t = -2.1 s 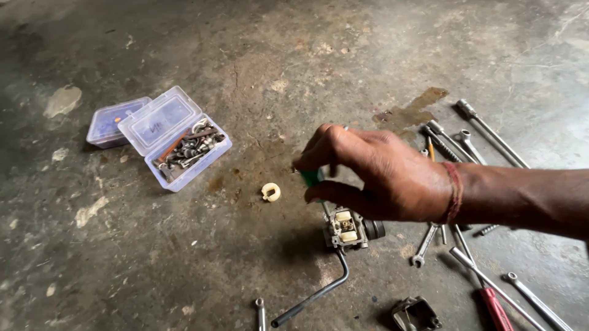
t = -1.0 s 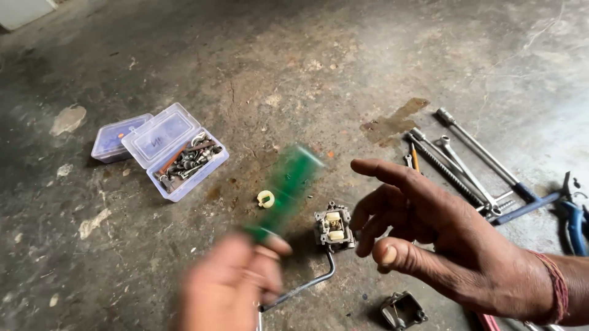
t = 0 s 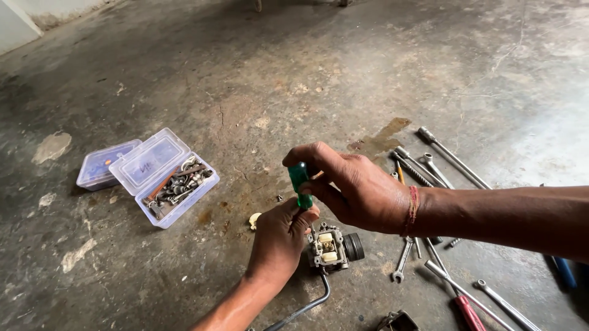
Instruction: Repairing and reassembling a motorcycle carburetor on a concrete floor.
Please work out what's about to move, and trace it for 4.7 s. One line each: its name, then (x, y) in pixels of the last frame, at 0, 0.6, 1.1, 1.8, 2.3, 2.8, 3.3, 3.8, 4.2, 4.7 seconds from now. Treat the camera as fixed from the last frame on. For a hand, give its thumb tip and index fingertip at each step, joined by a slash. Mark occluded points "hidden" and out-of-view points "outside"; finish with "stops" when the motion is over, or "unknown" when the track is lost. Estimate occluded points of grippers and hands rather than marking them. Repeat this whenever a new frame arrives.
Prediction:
green-handled screwdriver: (302, 191) (301, 193) (298, 198) (293, 209) (293, 202) (288, 213) (287, 206) hidden hidden hidden
left hand: (316, 209)/(316, 216) (315, 210)/(314, 210) (313, 219)/(314, 221) (335, 267)/(324, 239) (334, 267)/(319, 232) (335, 265)/(324, 241) (334, 265)/(320, 251) (332, 265)/(318, 239) (331, 262)/(315, 244) (330, 268)/(317, 244)
right hand: (304, 189)/(294, 159) (302, 190)/(290, 160) (300, 199)/(287, 171) (295, 218)/(277, 200) (285, 196)/(260, 190) (288, 226)/(252, 207) (284, 222)/(264, 199) (268, 241)/(277, 212) (257, 243)/(266, 215) (280, 242)/(288, 217)

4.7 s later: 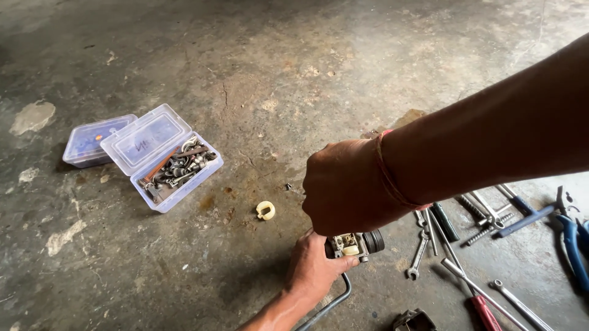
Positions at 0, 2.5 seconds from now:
left hand: (357, 264)/(342, 239) (409, 310)/(405, 303)
right hand: (314, 236)/(322, 210) (426, 325)/(421, 306)

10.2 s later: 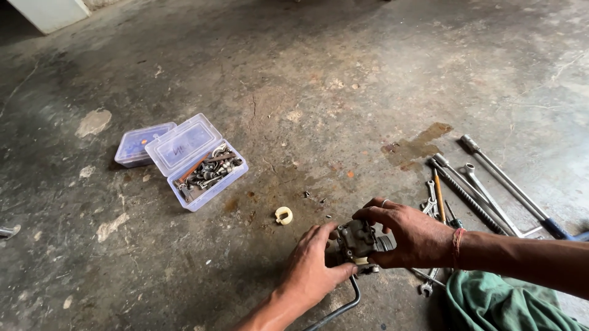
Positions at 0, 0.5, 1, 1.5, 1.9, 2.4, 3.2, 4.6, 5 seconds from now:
metal float bowl cover: (357, 239) (356, 241) (356, 248) stops
right hand: (374, 262)/(352, 216) (369, 266)/(351, 218) (375, 269)/(351, 226) (375, 272)/(350, 228) (374, 273)/(350, 228) (371, 273)/(350, 229) (380, 274)/(356, 222) (376, 271)/(368, 239) (373, 271)/(368, 243)

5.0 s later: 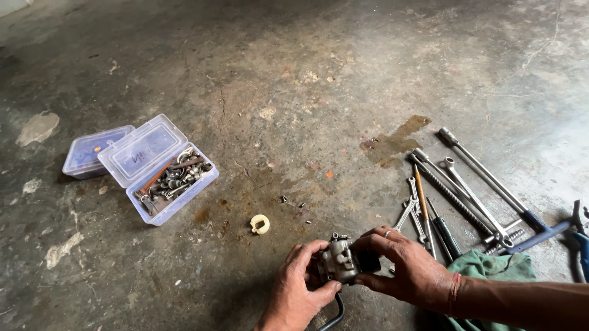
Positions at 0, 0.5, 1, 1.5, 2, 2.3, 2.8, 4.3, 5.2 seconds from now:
small metal screw: (302, 204) (302, 204) (308, 219) (314, 234) (321, 251) (321, 246) (323, 245) hidden hidden
left hand: (337, 284)/(325, 244) (292, 208)/(292, 204) (301, 211)/(309, 202) (303, 211)/(305, 210) (319, 254)/(320, 249) (320, 247)/(321, 244) (320, 249)/(322, 244) (321, 245)/(323, 241) (313, 230)/(319, 228)
right hand: (363, 282)/(356, 251) (386, 245)/(382, 236) (375, 238)/(369, 231) (376, 239)/(370, 230) (374, 238)/(369, 230) (374, 235)/(368, 227) (347, 277)/(338, 229) (349, 278)/(338, 235) (349, 280)/(337, 236)

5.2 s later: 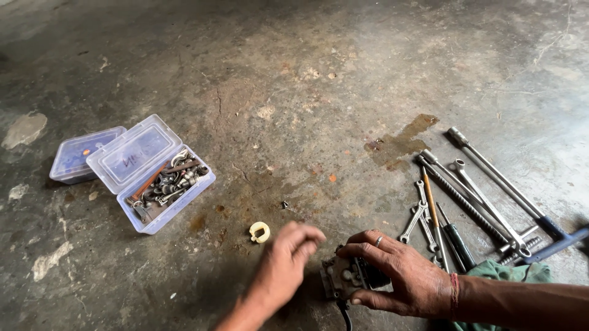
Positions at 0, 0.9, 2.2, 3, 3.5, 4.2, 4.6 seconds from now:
small metal screw: (283, 203) hidden hidden hidden (365, 257) (363, 264) (360, 263)
small metal screw: (285, 206) hidden hidden (329, 280) (338, 295) stops
left hand: (314, 245)/(320, 242) (305, 225)/(312, 228) (337, 249)/(334, 259) (323, 287)/(321, 283) (334, 299)/(334, 287) stops
right hand: (355, 303)/(341, 253) (368, 209)/(367, 200) (370, 239)/(362, 225) (353, 220)/(348, 215) (375, 260)/(362, 252) (376, 268)/(365, 259) (376, 271)/(361, 260)

